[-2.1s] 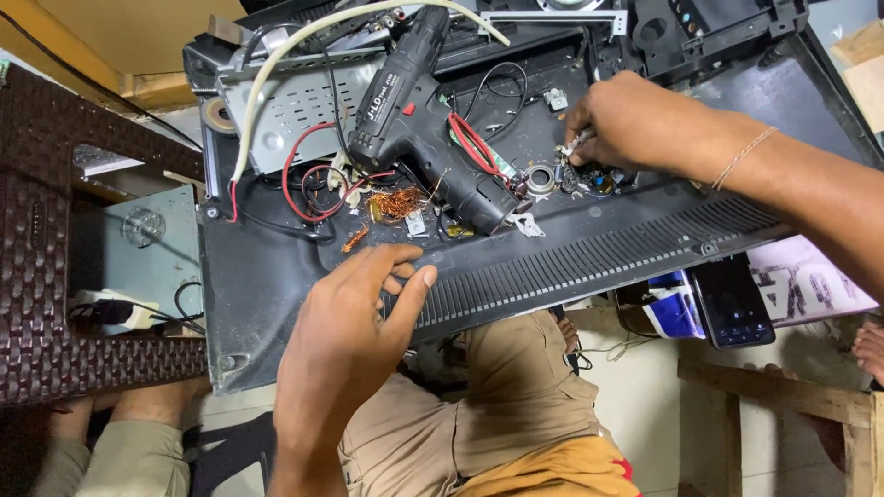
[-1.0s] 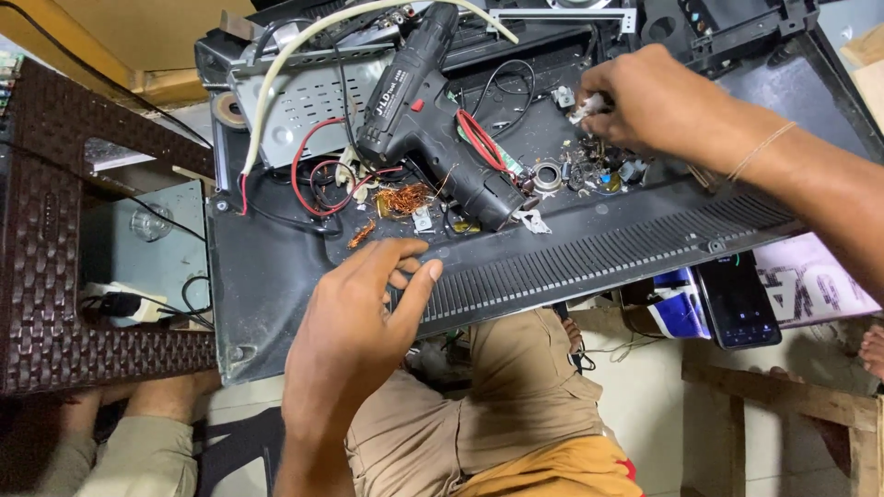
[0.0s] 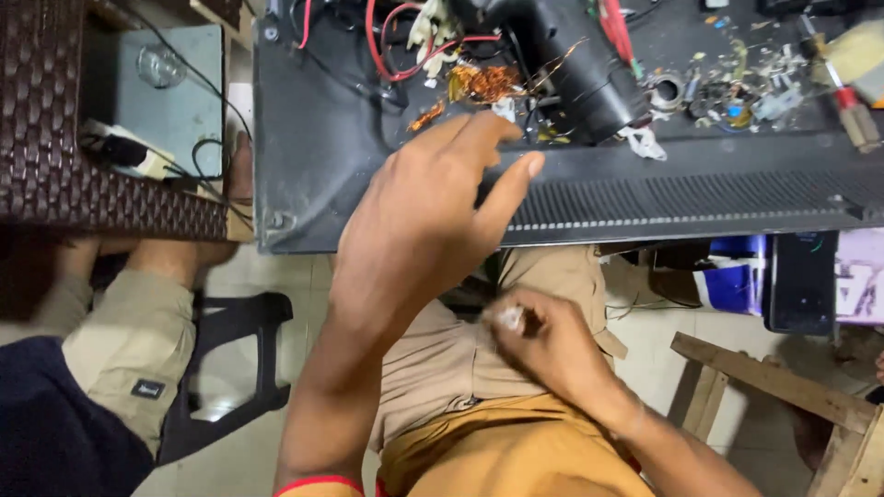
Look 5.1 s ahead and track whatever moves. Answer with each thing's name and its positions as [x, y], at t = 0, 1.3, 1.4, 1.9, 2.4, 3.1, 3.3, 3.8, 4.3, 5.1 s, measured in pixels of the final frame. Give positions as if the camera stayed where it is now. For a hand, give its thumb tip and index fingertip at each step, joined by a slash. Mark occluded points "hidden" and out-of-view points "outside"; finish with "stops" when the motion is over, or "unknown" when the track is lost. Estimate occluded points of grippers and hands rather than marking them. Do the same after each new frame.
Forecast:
torn white paper strip: [641, 141] [641, 141] [638, 141] [804, 171] [673, 342] [652, 377] [594, 398] hidden hidden hidden
small black and silver component: hidden hidden hidden hidden [761, 53] [686, 45] [550, 292] hidden hidden hidden
coiled red wire: [615, 30] [615, 30] [615, 30] [615, 30] [632, 72] [661, 138] [641, 139] stops
tangled copper wire bundle: [489, 83] [489, 83] [489, 83] [489, 83] [489, 83] [489, 83] [489, 83] [489, 83] [489, 83] [450, 62]
left hand: [531, 162]/[512, 147] [562, 159]/[553, 113] [581, 125]/[566, 86] [658, 118]/[654, 89] [744, 80]/[728, 86] [698, 100]/[664, 98] [568, 325]/[551, 281] [447, 356]/[474, 321] [501, 152]/[498, 138] [462, 80]/[418, 73]
right hand: [496, 326]/[487, 321] [646, 170]/[673, 147] [659, 162]/[667, 144] [873, 163]/[877, 165] [720, 362]/[719, 356] [720, 391]/[698, 388] [623, 402]/[635, 395] [525, 354]/[524, 348] [518, 367]/[513, 356] [540, 349]/[533, 349]

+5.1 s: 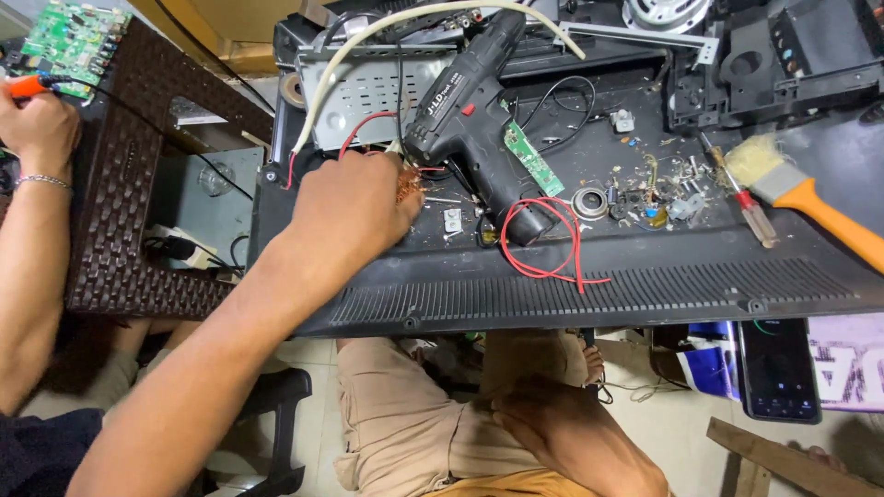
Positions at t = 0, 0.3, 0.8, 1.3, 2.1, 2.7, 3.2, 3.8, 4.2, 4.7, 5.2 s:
tangled copper wire bundle: [409, 182] [402, 203] [402, 208] [403, 213] [406, 198] stops
left hand: [417, 195]/[386, 190] [406, 206]/[364, 170] [466, 242]/[424, 237] [397, 218]/[394, 234] [516, 361]/[513, 362] [553, 367]/[548, 370] [581, 395]/[621, 364] [466, 277]/[474, 254] [463, 269]/[476, 258] [471, 269]/[479, 261] [470, 272]/[479, 267]
right hand: [502, 422]/[501, 423] [496, 417]/[496, 413] [492, 420]/[487, 418] [498, 416]/[483, 408] [531, 382]/[529, 347] [572, 373]/[559, 358] [617, 378]/[621, 352] [730, 174]/[730, 172] [732, 169]/[721, 161] [703, 215]/[688, 193] [722, 168]/[716, 154]

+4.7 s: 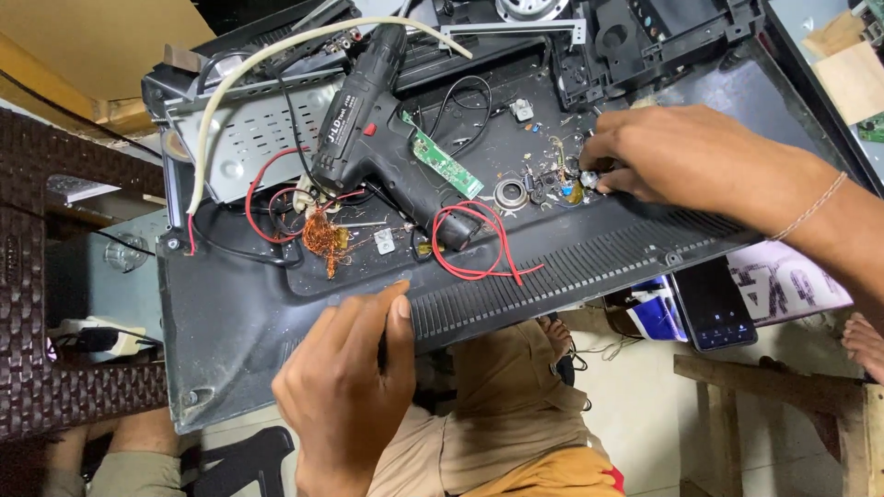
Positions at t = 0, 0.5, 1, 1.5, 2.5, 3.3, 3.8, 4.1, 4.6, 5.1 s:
left hand: [394, 299]/[404, 286] [393, 303]/[405, 293] [394, 300]/[403, 301] [390, 299]/[402, 301] [396, 302]/[404, 295] [393, 303]/[402, 298] stops
right hand: [607, 186]/[589, 168] [611, 140]/[604, 127] [594, 180]/[591, 162] [600, 178]/[589, 156] [608, 177]/[597, 168] [608, 136]/[605, 124] [601, 172]/[609, 172] [601, 182]/[591, 181] [574, 189]/[593, 188] [595, 182]/[585, 195]

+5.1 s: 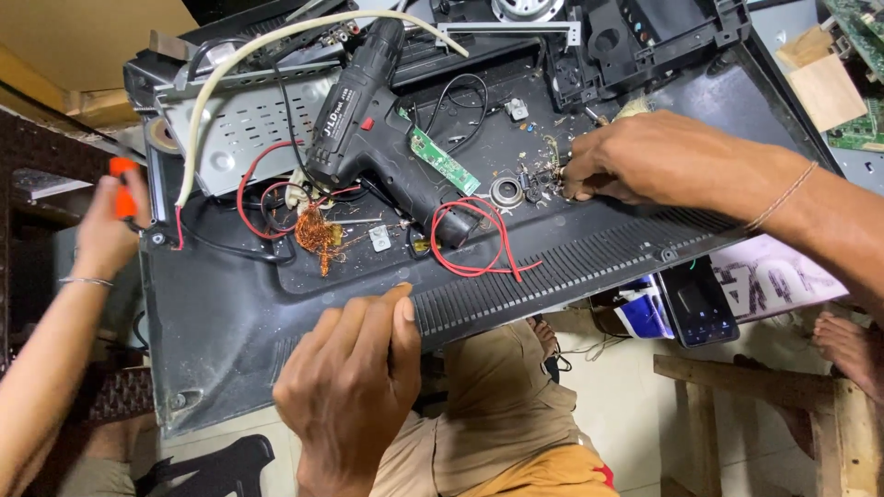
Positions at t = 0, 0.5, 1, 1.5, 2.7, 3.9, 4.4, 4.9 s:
small amber-yellow component: [583, 191] [583, 191] [589, 193] hidden [605, 188] stops
left hand: [397, 300]/[404, 304] [397, 302]/[401, 311] [397, 302]/[401, 305] [396, 302]/[398, 319] [369, 329]/[379, 306] [319, 289]/[327, 275] stops
right hand: [591, 185]/[581, 198] [621, 163]/[622, 171] [615, 184]/[601, 186] [603, 183]/[620, 191] [532, 383]/[517, 373] [517, 179]/[533, 175] [521, 180]/[536, 172] [529, 149]/[535, 161]

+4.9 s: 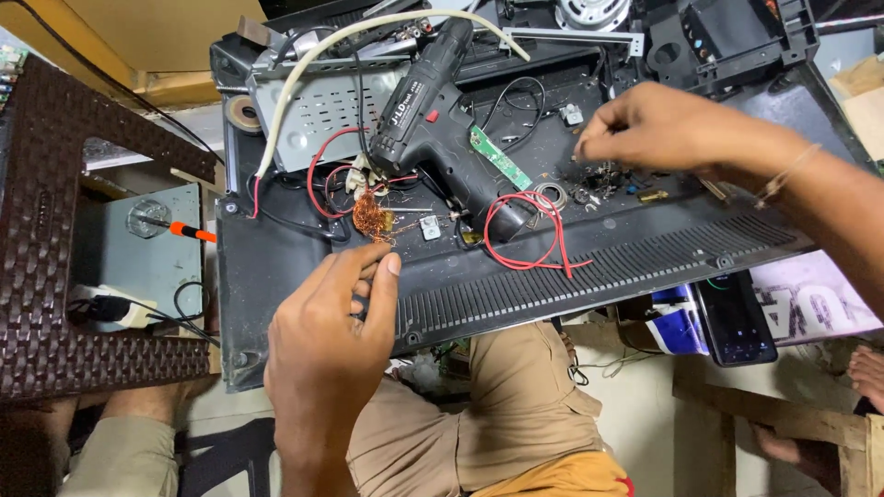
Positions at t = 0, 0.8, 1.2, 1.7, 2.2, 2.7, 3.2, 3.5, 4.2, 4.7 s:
right hand: [583, 152]/[586, 165] [572, 148]/[579, 148] [566, 159]/[573, 164] [563, 173]/[554, 179] [625, 164]/[615, 156] [620, 154]/[595, 147] [613, 151]/[617, 151] [628, 136]/[617, 141] [629, 145]/[636, 141] [628, 127]/[628, 110]

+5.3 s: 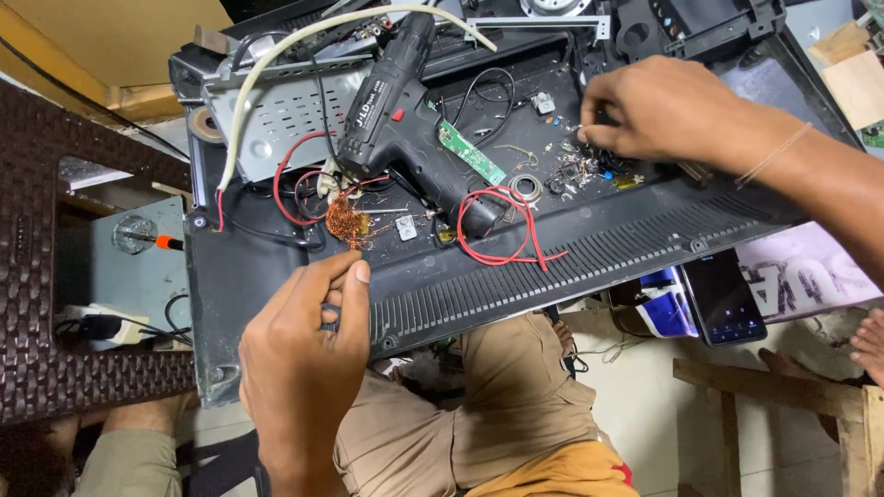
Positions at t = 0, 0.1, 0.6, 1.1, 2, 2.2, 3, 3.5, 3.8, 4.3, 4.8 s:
right hand: [588, 136]/[599, 130] [587, 127]/[588, 128] [593, 116]/[582, 123] [589, 141]/[587, 143] [576, 152]/[584, 146] [567, 155]/[579, 154] [659, 150]/[651, 144] [653, 154]/[638, 142] [652, 160]/[633, 148] [609, 168]/[594, 157] [643, 159]/[633, 155]

